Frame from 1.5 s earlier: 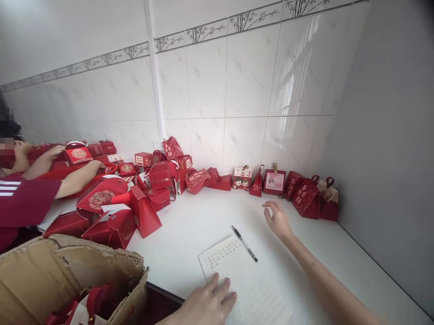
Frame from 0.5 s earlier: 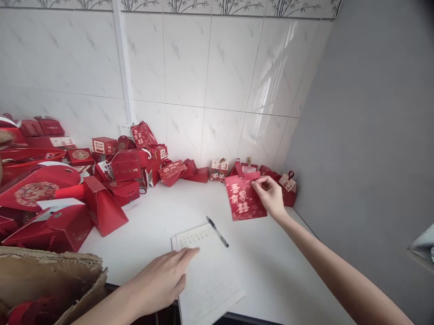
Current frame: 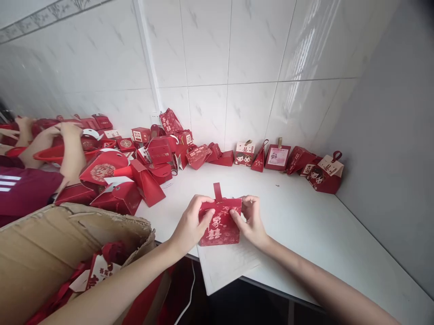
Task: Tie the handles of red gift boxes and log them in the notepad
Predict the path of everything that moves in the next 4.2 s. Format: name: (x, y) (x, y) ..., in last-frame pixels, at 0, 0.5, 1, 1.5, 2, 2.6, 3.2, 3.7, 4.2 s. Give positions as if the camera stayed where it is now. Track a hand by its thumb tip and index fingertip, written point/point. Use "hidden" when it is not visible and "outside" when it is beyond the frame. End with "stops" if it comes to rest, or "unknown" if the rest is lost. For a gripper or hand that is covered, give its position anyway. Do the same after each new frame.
left hand: (211, 210)/(213, 204) (214, 205)/(213, 205) (218, 200)/(224, 197) (216, 205)/(227, 189) (215, 202)/(224, 191) (216, 204)/(225, 191) (216, 205)/(215, 184) (214, 204)/(215, 187) (216, 202)/(215, 201)
right hand: (236, 211)/(243, 204) (222, 203)/(227, 206) (229, 204)/(230, 206) (229, 205)/(227, 207) (230, 205)/(226, 208) (229, 204)/(227, 207) (222, 201)/(228, 205) (222, 197)/(227, 205) (227, 204)/(224, 205)

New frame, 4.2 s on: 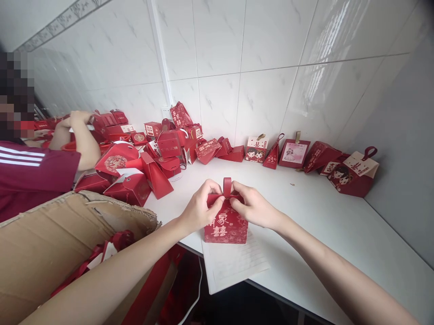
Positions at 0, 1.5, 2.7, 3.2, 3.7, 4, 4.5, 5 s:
red floral gift box with gold characters: (226, 222) (226, 223) (226, 222) (226, 222) (226, 222) (221, 215) (227, 225) (218, 202)
left hand: (221, 197)/(220, 196) (222, 197)/(233, 191) (221, 197)/(233, 190) (220, 198)/(233, 190) (218, 212)/(217, 193) (212, 212)/(213, 204) (206, 223)/(205, 198) (208, 240)/(199, 183)

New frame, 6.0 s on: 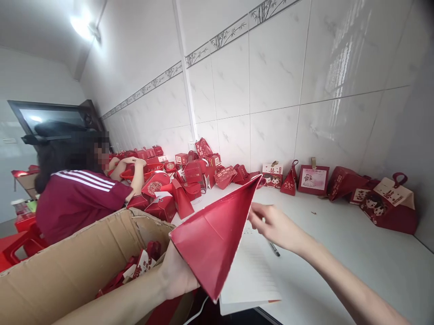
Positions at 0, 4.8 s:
red floral gift box with gold characters: (214, 239) outside
black and clear pen: (273, 247) (242, 256)
left hand: (202, 228)/(223, 230) (49, 292)/(65, 311)
right hand: (248, 212)/(253, 225) (246, 255)/(242, 248)

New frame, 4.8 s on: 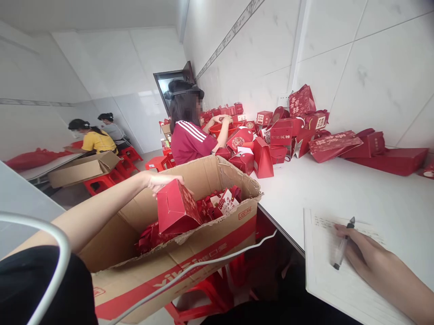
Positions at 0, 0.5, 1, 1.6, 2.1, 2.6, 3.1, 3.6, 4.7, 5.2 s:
red floral gift box with gold characters: (178, 209) (217, 191) hidden hidden (214, 202) (214, 202) (214, 202) (214, 202) hidden hidden
black and clear pen: (344, 243) (343, 242) (342, 241) (415, 226) (396, 221) (383, 217) (383, 218) (386, 219) (422, 248) (422, 248)
left hand: (183, 185)/(188, 198) (224, 176)/(220, 187) unknown
right hand: (345, 245)/(337, 234) (345, 244)/(335, 234) (346, 240)/(337, 232) (380, 209)/(370, 214) (344, 209)/(350, 219) (337, 215)/(350, 228) (339, 218)/(352, 229) (343, 218)/(355, 228) unknown

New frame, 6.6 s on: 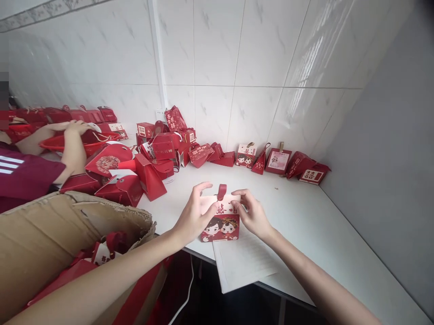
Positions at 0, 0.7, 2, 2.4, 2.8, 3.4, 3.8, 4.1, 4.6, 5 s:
red and cream gift box with cartoon couple: (220, 219) (220, 221) (228, 225) stops
left hand: (217, 203)/(211, 185) (217, 201)/(225, 195) (224, 202)/(235, 197) (224, 202)/(234, 200) (224, 202)/(235, 200) (226, 203)/(234, 199) (223, 203)/(236, 198) (225, 203)/(235, 199) (225, 202)/(234, 199) (225, 202)/(227, 196)
right hand: (235, 201)/(234, 196) (232, 201)/(237, 202) (235, 202)/(234, 204) (235, 203)/(234, 205) stops

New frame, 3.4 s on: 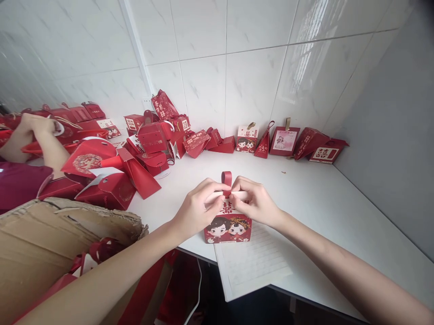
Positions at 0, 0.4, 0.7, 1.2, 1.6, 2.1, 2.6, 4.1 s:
left hand: (221, 197)/(231, 192) (218, 197)/(232, 191) (220, 197)/(231, 191) (220, 196)/(231, 192) (220, 197)/(221, 188) (219, 197)/(226, 200) (220, 198)/(213, 196) (221, 198)/(220, 189)

